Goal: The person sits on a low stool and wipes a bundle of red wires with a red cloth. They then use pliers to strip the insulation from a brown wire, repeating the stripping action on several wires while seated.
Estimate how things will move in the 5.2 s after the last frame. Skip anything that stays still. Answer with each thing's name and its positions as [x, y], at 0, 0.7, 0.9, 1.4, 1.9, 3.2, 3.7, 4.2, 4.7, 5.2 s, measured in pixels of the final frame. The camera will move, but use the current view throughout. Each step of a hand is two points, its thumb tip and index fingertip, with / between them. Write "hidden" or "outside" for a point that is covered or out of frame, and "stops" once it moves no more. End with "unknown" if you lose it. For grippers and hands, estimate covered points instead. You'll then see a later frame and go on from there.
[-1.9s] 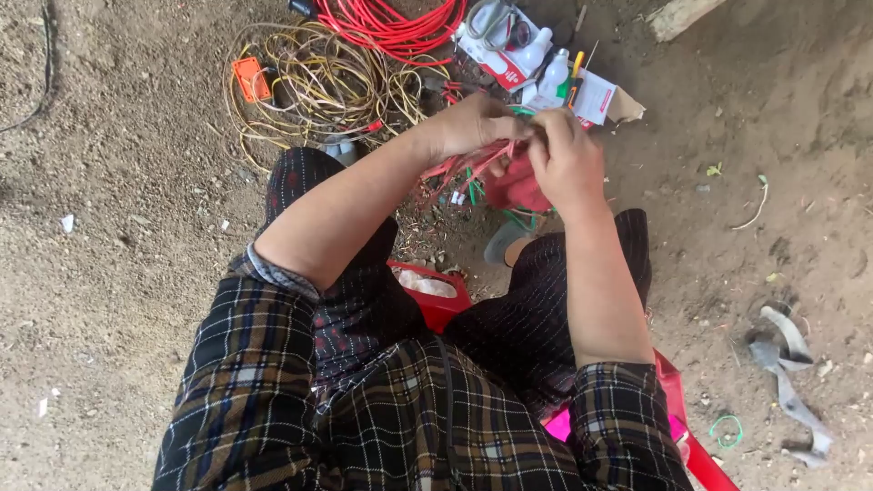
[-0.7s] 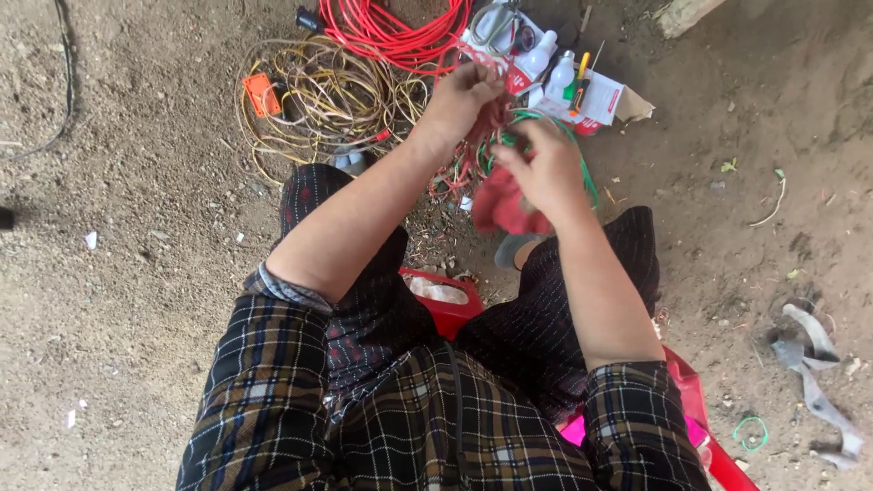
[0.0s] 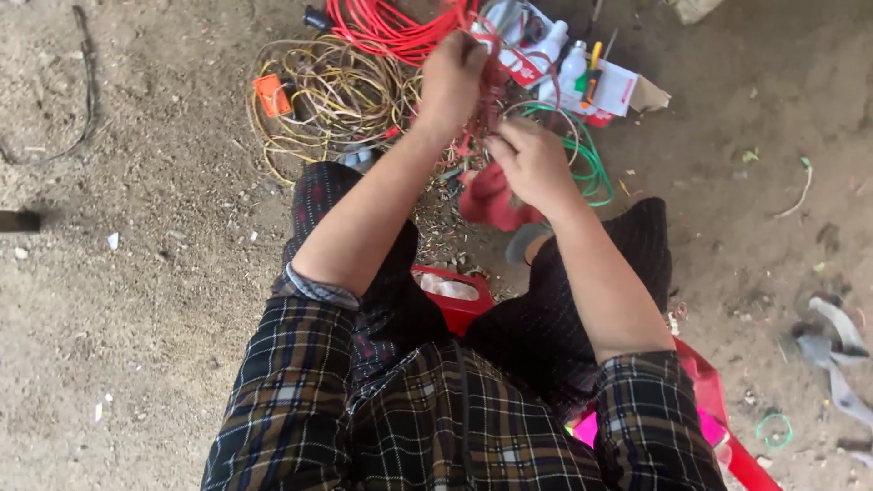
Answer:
red patterned cloth: [494, 198] [515, 193] [511, 183] [508, 183] [513, 186] [525, 170] [525, 170] [519, 177] [530, 167] [521, 167]
bundle of thin pale red wires: [482, 98] [509, 108] [513, 100] [505, 109] [514, 104] [539, 94] [536, 104] [507, 122] [539, 86] [530, 103]
left hand: [479, 49]/[488, 60] [528, 107]/[527, 84] [535, 99]/[532, 78] [524, 63]/[517, 69] [527, 108]/[531, 86] [531, 118]/[530, 102] [535, 116]/[548, 85] [526, 98]/[515, 93] [530, 106]/[521, 91] [526, 122]/[545, 84]
right hand: [489, 138]/[505, 151] [513, 131]/[514, 128] [513, 122]/[518, 128] [510, 134]/[541, 80] [521, 129]/[541, 101] [559, 104]/[561, 111] [550, 101]/[562, 86] [520, 119]/[547, 93] [542, 101]/[549, 81] [540, 100]/[546, 103]

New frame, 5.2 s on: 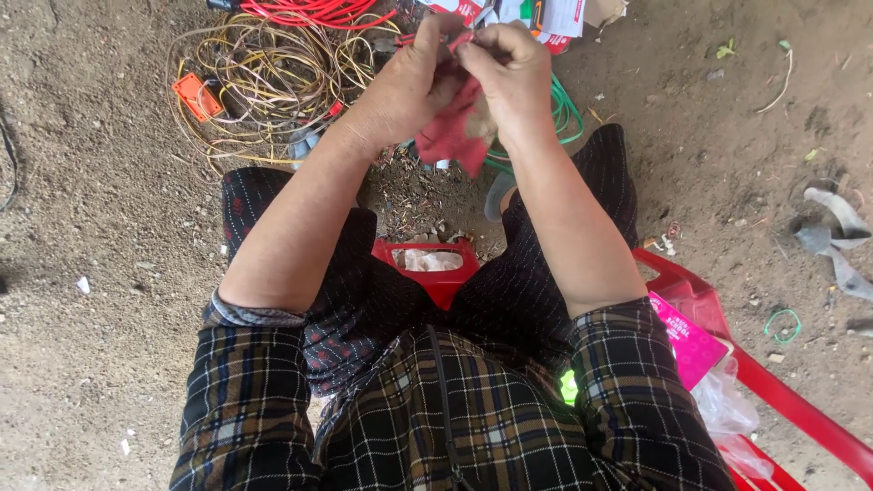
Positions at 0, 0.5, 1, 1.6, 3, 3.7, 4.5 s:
red patterned cloth: [457, 131] [478, 136] [482, 113] [494, 117] [473, 123] [515, 83] [435, 155]
bundle of thin pale red wires: [450, 55] [407, 139] [441, 75] [436, 112] [413, 122] [421, 100] [395, 108]
left hand: [451, 79]/[460, 30] [456, 94]/[459, 117] [465, 75]/[429, 55] [470, 102]/[441, 102] [424, 87]/[445, 49] [408, 73]/[415, 73] [381, 59]/[384, 68]
right hand: [461, 49]/[468, 52] [493, 36]/[503, 49] [496, 25]/[504, 42] [518, 14]/[523, 15] [474, 47]/[499, 22] [455, 82]/[454, 94] [428, 111]/[427, 123]

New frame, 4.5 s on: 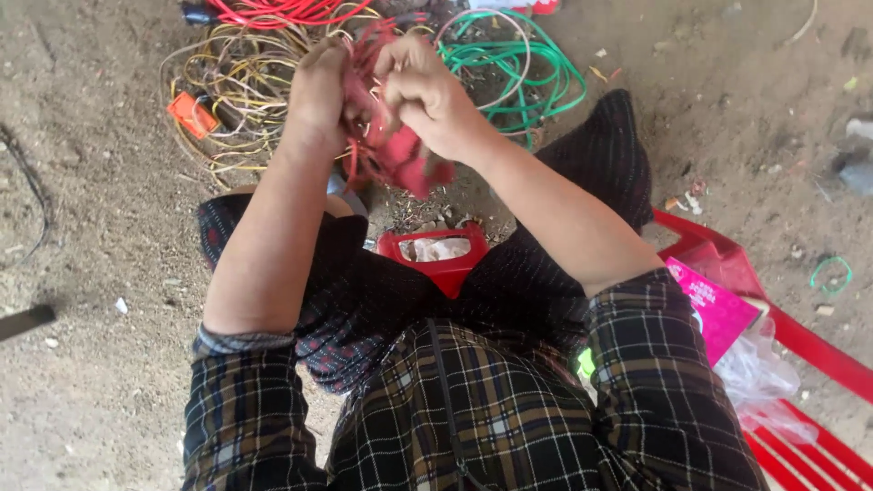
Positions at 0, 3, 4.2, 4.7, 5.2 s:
red patterned cloth: [406, 153] [567, 54] [545, 46] [535, 57] [536, 53]
bundle of thin pale red wires: [363, 109] [503, 103] stops
left hand: [341, 60]/[344, 69] [563, 484]/[685, 481] [298, 142]/[289, 135] [283, 162]/[291, 162] [313, 148]/[320, 149]
right hand: [394, 108]/[392, 121] outside outside/[611, 0] outside/[594, 8] unknown

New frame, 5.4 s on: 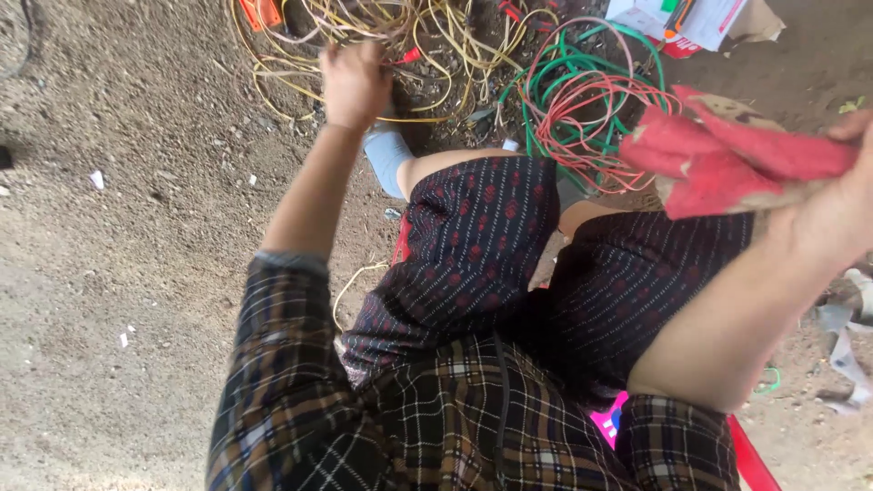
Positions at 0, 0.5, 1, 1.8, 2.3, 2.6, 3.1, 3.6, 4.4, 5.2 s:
red patterned cloth: [730, 153] [608, 202] [840, 183] [833, 162] [627, 203] [652, 186] [798, 172] [852, 189] [802, 188] [601, 259]
brown wire: [362, 34] [404, 65] [668, 128] outside [586, 126] [629, 147] [503, 92] [408, 95] [516, 145] [540, 140]
left hand: [376, 61]/[382, 60] outside [691, 161]/[702, 165] unknown
right hand: [866, 118]/[846, 148] [671, 202]/[682, 166] [848, 186]/[849, 159] [864, 181]/outside [653, 197]/[656, 203] [677, 181]/[685, 188] [855, 179]/[861, 192] outside [855, 152]/[855, 171] [603, 240]/[629, 258]

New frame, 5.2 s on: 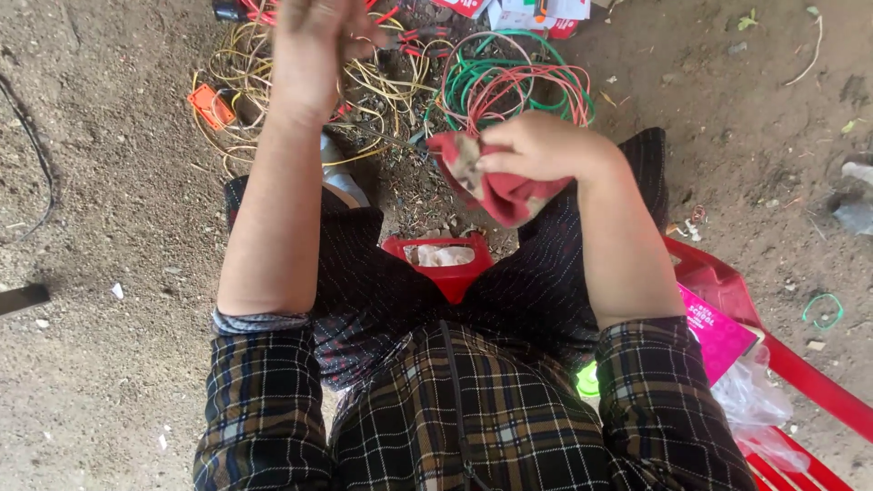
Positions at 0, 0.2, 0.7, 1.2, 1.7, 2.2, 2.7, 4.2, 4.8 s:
red patterned cloth: [491, 180] [492, 158] [558, 87] [522, 76] [499, 166] [554, 89] [474, 123] [471, 84] [460, 85]
brown wire: [389, 95] [402, 135] [424, 52] [433, 53] [425, 63] [404, 57] [429, 98] [396, 91] [411, 52]
left hand: outside [391, 31]/[406, 26] [421, 64]/[404, 75] [409, 79]/[417, 78] [422, 94]/[427, 100] [393, 81]/[396, 97] [420, 112]/[415, 122] outside/[403, 21] [453, 60]/[420, 54]
right hand: [486, 164]/[512, 170] [499, 142]/[507, 151] [574, 51]/[564, 36] [469, 80]/[522, 17] [475, 78]/[493, 95] [498, 54]/[493, 47] [459, 60]/[471, 91] [535, 21]/[515, 24] [474, 75]/[483, 43]

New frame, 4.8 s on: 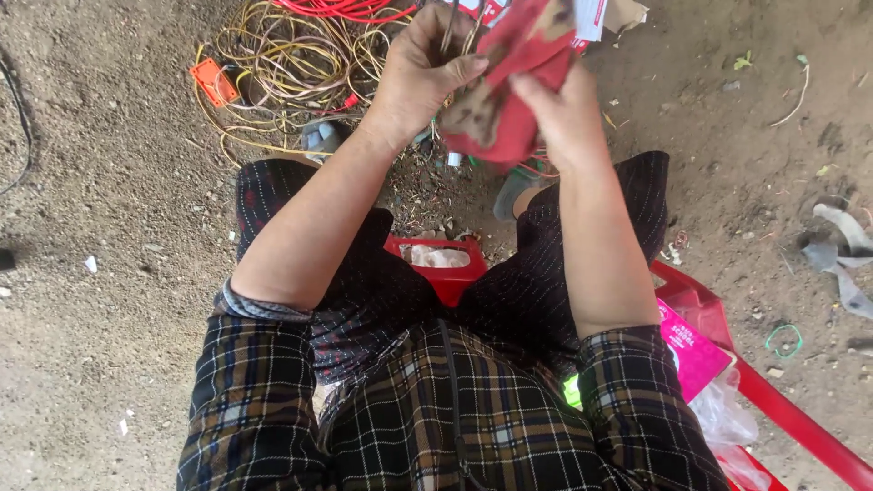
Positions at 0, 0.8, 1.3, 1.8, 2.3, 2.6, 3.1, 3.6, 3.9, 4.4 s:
red patterned cloth: [507, 85] [599, 68] [586, 141] stops
brown wire: [447, 48] [438, 72] [448, 81] [492, 52] [484, 55] [481, 58] [478, 45] [498, 62] [509, 53] [507, 50]
left hand: [488, 61]/[456, 50] [460, 51]/[441, 48] [452, 48]/[454, 45] [490, 90]/[491, 92] [478, 64]/[471, 59] [469, 57]/[465, 53] [473, 69]/[468, 76] [496, 91]/[482, 94] [491, 81]/[481, 86] [481, 72]/[459, 80]
right hand: [507, 78]/[518, 48] [661, 13]/outside [575, 84]/[593, 46] [501, 80]/[508, 81] [492, 88]/[499, 85] [511, 91]/[511, 80] [489, 84]/[496, 54] [532, 59]/[526, 64] [574, 46]/[559, 49] [574, 43]/[572, 50]

